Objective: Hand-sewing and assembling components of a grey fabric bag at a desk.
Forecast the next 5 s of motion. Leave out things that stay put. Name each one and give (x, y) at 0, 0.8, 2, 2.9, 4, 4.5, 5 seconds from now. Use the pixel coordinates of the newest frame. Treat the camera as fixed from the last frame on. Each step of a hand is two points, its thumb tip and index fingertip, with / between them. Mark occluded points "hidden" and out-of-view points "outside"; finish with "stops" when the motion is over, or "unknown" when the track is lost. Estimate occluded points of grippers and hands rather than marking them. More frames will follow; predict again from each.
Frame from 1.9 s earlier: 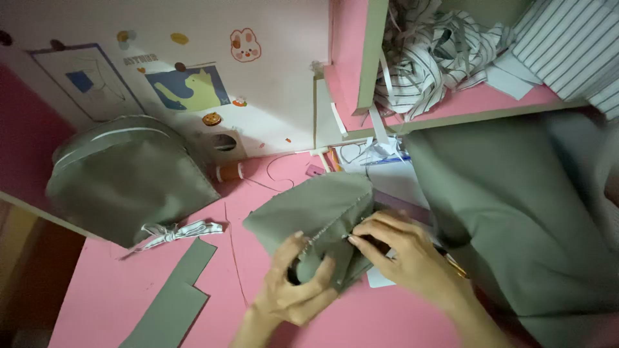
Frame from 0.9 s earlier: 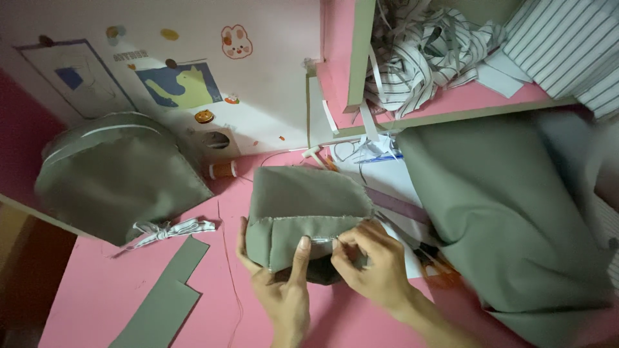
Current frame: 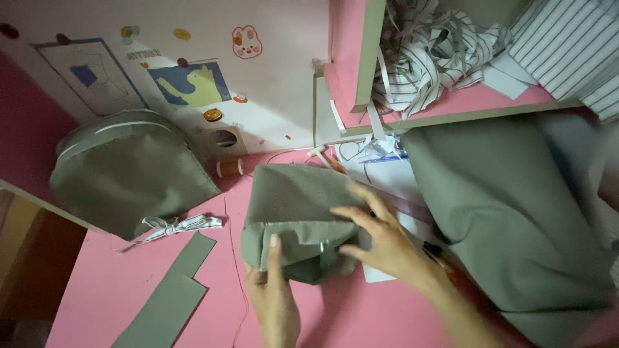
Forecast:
partly sewn grey zippered bag: (301, 218) (294, 219) (326, 218) (345, 221) (304, 193) (313, 193) (302, 196)
left hand: (272, 242)/(267, 228) (278, 268)/(279, 253) (271, 257)/(287, 255) (324, 274)/(286, 192) (250, 191)/(223, 160) (298, 235)/(259, 179) (262, 220)/(256, 187)
right hand: (343, 251)/(332, 211) (349, 226)/(344, 210) (390, 211)/(394, 203) (402, 215)/(402, 205) (349, 198)/(351, 217) (352, 209)/(352, 224) (365, 201)/(360, 172)

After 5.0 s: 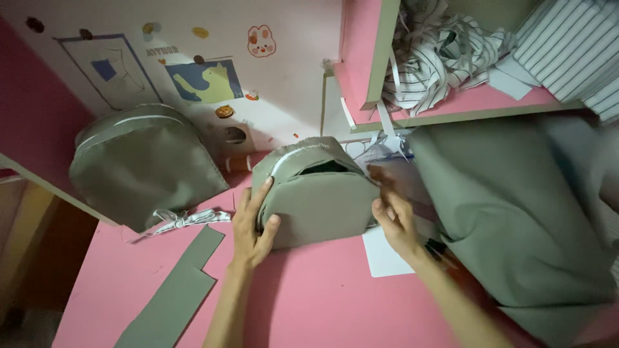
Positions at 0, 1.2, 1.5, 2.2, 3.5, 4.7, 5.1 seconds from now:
partly sewn grey zippered bag: (314, 193) (320, 196) (298, 189) (301, 197) (300, 211) (350, 264) (352, 261)
left hand: (275, 216)/(269, 183) (268, 190)/(281, 194) (239, 191)/(252, 205) (245, 191)/(260, 191) (203, 207)/(237, 198) (361, 286)/(358, 202) (360, 269)/(364, 194)
right hand: (376, 198)/(371, 171) (405, 182)/(387, 167) (396, 214)/(379, 180) (362, 214)/(373, 215) (393, 223)/(400, 214) (389, 220)/(387, 210) (380, 216)/(378, 200)

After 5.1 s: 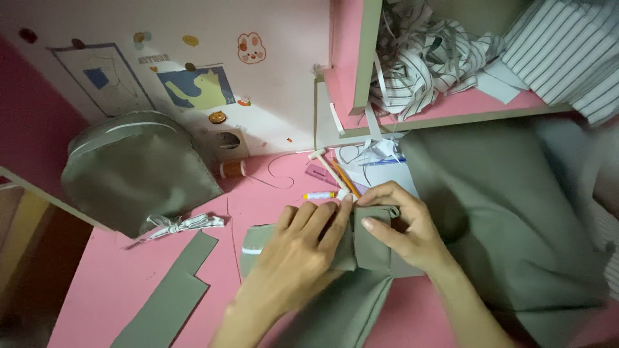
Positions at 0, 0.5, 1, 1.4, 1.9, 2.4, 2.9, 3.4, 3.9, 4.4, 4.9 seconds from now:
partly sewn grey zippered bag: (339, 266) (330, 258) (342, 258) (336, 242) (330, 245) (331, 245) (331, 243) (335, 244) (345, 246) (342, 237) (345, 234)
left hand: (348, 273)/(349, 199) (363, 278)/(343, 196) (365, 277)/(363, 207) (345, 262)/(350, 196) (341, 256)/(343, 194) (344, 255)/(348, 200) (344, 255)/(348, 201) (327, 244)/(347, 203) (349, 241)/(355, 227) (332, 253)/(343, 230) (320, 227)/(324, 211)
right hand: (367, 220)/(364, 205) (349, 230)/(350, 193) (359, 239)/(354, 194) (403, 211)/(358, 190) (367, 203)/(358, 196) (365, 202)/(358, 196) (361, 242)/(353, 198) (368, 230)/(352, 226) (370, 216)/(359, 203) (393, 206)/(368, 185) (394, 193)/(370, 182)

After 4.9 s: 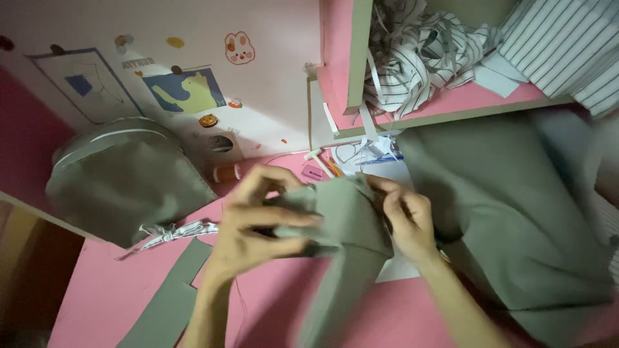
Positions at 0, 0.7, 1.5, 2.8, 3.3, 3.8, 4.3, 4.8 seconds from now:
partly sewn grey zippered bag: (339, 237) (299, 236) (307, 239) (303, 238) (303, 237) (340, 234) (351, 232) (349, 230)
left hand: (312, 232)/(315, 216) (232, 176)/(231, 169) (238, 191)/(238, 196) (234, 228)/(251, 207) (235, 224)/(248, 212) (296, 234)/(295, 224) (337, 255)/(343, 223) (348, 253)/(342, 248)
right hand: (389, 192)/(364, 182) (395, 209)/(368, 180) (369, 231)/(364, 190) (371, 230)/(372, 162) (363, 223)/(364, 175) (362, 266)/(351, 202) (369, 205)/(359, 195) (378, 205)/(364, 197)

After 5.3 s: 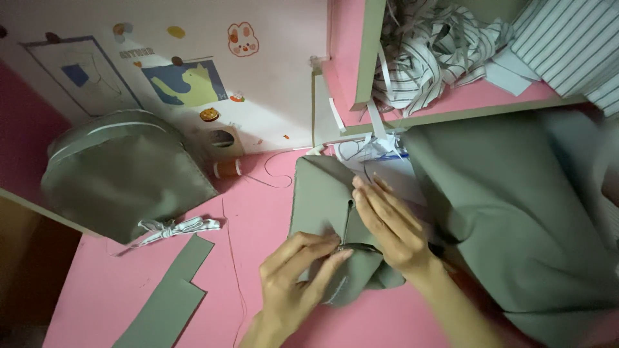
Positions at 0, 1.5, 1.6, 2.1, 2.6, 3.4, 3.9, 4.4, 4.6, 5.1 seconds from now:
partly sewn grey zippered bag: (339, 230) (344, 232) (343, 232) (344, 230) (338, 230) (341, 232) (340, 232) (344, 233) (345, 239) (333, 251)
left hand: (348, 254)/(341, 246) (339, 240)/(330, 237) (337, 239)/(327, 235) (344, 246)/(328, 234) (341, 242)/(327, 249) (337, 248)/(324, 239) (332, 242)/(318, 235) (318, 230)/(312, 226) (318, 234)/(314, 233) (265, 212)/(268, 229)
right hand: (365, 210)/(356, 194) (361, 205)/(360, 187) (360, 203)/(360, 190) (362, 205)/(357, 193) (354, 214)/(356, 205) (359, 214)/(355, 201) (368, 217)/(355, 195) (391, 195)/(375, 179) (396, 191)/(393, 202) (357, 235)/(351, 188)

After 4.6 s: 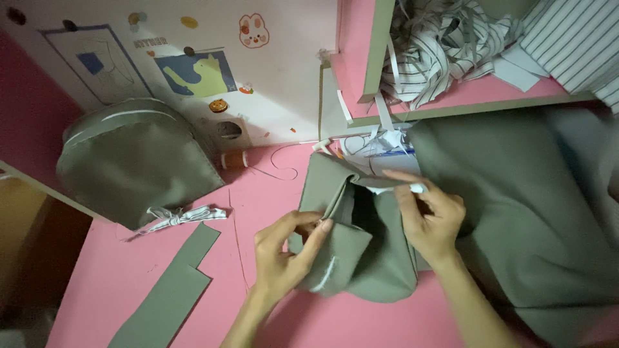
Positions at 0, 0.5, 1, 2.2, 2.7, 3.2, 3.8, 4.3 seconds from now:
partly sewn grey zippered bag: (353, 230) (341, 242) (338, 207) (305, 204) (307, 203) (306, 204) (283, 206) (333, 227)
left hand: (326, 224)/(322, 223) (274, 201)/(277, 218) (290, 210)/(287, 215) (301, 207)/(267, 183) (298, 209)/(265, 190) (289, 210)/(267, 186) (285, 233)/(227, 174) (310, 302)/(312, 272)
right hand: (405, 184)/(401, 195) (364, 227)/(359, 181) (383, 204)/(373, 186) (349, 229)/(335, 192) (354, 220)/(335, 188) (342, 225)/(335, 194) (334, 226)/(314, 211) (340, 286)/(307, 274)

